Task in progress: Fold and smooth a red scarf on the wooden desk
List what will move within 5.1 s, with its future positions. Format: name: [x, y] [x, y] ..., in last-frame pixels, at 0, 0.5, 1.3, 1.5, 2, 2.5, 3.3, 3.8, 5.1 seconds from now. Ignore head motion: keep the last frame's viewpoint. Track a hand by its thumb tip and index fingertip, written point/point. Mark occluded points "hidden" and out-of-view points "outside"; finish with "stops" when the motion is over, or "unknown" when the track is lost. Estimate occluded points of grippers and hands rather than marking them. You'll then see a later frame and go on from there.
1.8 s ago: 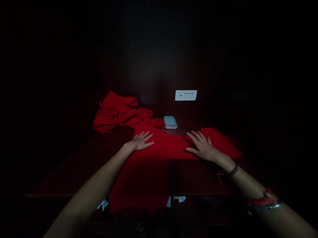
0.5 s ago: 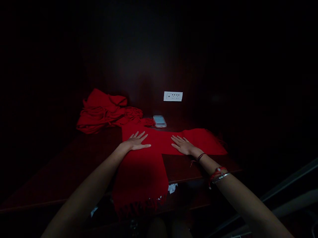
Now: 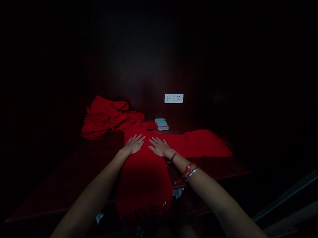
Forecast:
right hand: [148, 145]/[150, 139] [197, 141]/[196, 135] [164, 149]/[163, 142] [184, 149]/[182, 142] [165, 145]/[160, 143] [162, 155]/[158, 150] [162, 153]/[162, 153] [159, 153]/[161, 154] [154, 154]/[155, 153]

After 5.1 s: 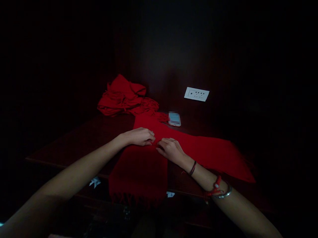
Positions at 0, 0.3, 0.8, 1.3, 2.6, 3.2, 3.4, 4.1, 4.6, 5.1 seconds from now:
red fringed scarf: [157, 142] [153, 141] [149, 140] [146, 140] [151, 139] [151, 139] [152, 138] [158, 143] [163, 144] [163, 144]
left hand: [151, 143]/[150, 144] [144, 142]/[144, 143] [142, 141]/[142, 141] [138, 140]/[138, 141] [134, 139]/[132, 140] [133, 139]/[132, 141] [133, 140]/[132, 141] [150, 147]/[153, 145] [161, 149]/[159, 149] [175, 155]/[174, 152]
right hand: [158, 148]/[159, 147] [159, 146]/[160, 148] [153, 143]/[153, 144] [149, 142]/[150, 144] [141, 142]/[142, 143] [139, 142]/[138, 142] [138, 142]/[138, 141] [166, 150]/[165, 152] [174, 152]/[174, 152] [182, 156]/[180, 156]

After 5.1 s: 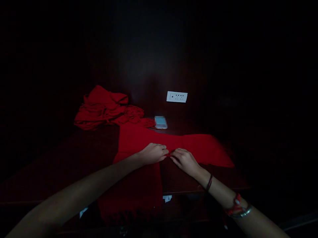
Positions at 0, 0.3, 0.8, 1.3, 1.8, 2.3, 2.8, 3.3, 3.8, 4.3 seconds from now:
left hand: [164, 157]/[164, 155] [165, 156]/[163, 156] [165, 155]/[164, 155] [165, 156]/[163, 156] [164, 158]/[162, 158] [155, 151]/[155, 140] [153, 151]/[153, 140] [147, 159]/[154, 153] [152, 155]/[152, 155] [151, 156]/[152, 158]
right hand: [171, 157]/[170, 157] [172, 157]/[172, 156] [181, 156]/[181, 156] [199, 159]/[196, 156] [222, 162]/[215, 156] [189, 143]/[187, 138] [171, 159]/[166, 150] [170, 164]/[165, 157] [168, 159]/[168, 160] [168, 160]/[167, 161]

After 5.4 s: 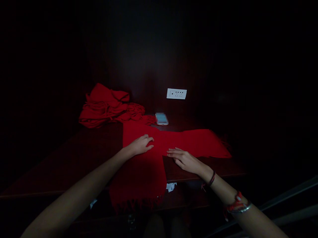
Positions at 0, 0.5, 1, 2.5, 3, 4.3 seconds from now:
left hand: [153, 146]/[154, 141] [154, 149]/[154, 139] [153, 152]/[149, 138] [171, 142]/[167, 135] unknown
right hand: [175, 159]/[166, 157] [163, 154]/[162, 154] [167, 158]/[162, 158] [212, 137]/[213, 137] [185, 132]/[183, 128] [191, 127]/[189, 122]

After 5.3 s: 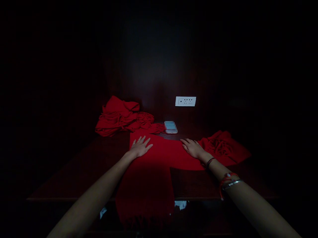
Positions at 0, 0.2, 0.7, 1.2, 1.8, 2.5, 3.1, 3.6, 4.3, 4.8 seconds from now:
red fringed scarf: [159, 157] [159, 157] [152, 155] [152, 155] [151, 151] [150, 144] [150, 147] [160, 147] [243, 159] [224, 151]
left hand: [152, 144]/[149, 138] [152, 144]/[149, 138] [133, 137]/[128, 137] [138, 139]/[134, 139] [145, 133]/[142, 125] [143, 131]/[138, 124] [144, 135]/[144, 130] [151, 128]/[153, 123] [210, 140]/[211, 134] [186, 129]/[184, 130]
right hand: [183, 145]/[180, 140] [182, 145]/[178, 140] [159, 147]/[161, 145] [161, 149]/[163, 144] [160, 140]/[165, 129] [154, 131]/[153, 113] [153, 128]/[143, 116] [173, 120]/[166, 121] [258, 112]/[247, 111] [241, 116]/[231, 115]

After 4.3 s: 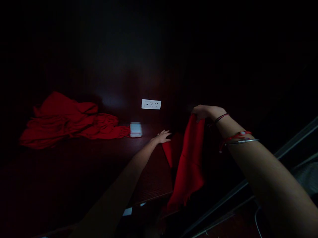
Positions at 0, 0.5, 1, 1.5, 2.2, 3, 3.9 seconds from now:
red fringed scarf: [190, 155] [177, 151] [149, 158] [129, 156] [137, 158] [135, 160] [135, 160]
left hand: [170, 141]/[171, 135] [148, 134]/[147, 135] unknown
right hand: [199, 120]/[193, 119] [189, 123]/[183, 121] [164, 125]/[160, 123] [129, 133]/[124, 124] [152, 147]/[155, 137] [153, 147]/[154, 139] [153, 141]/[157, 134]

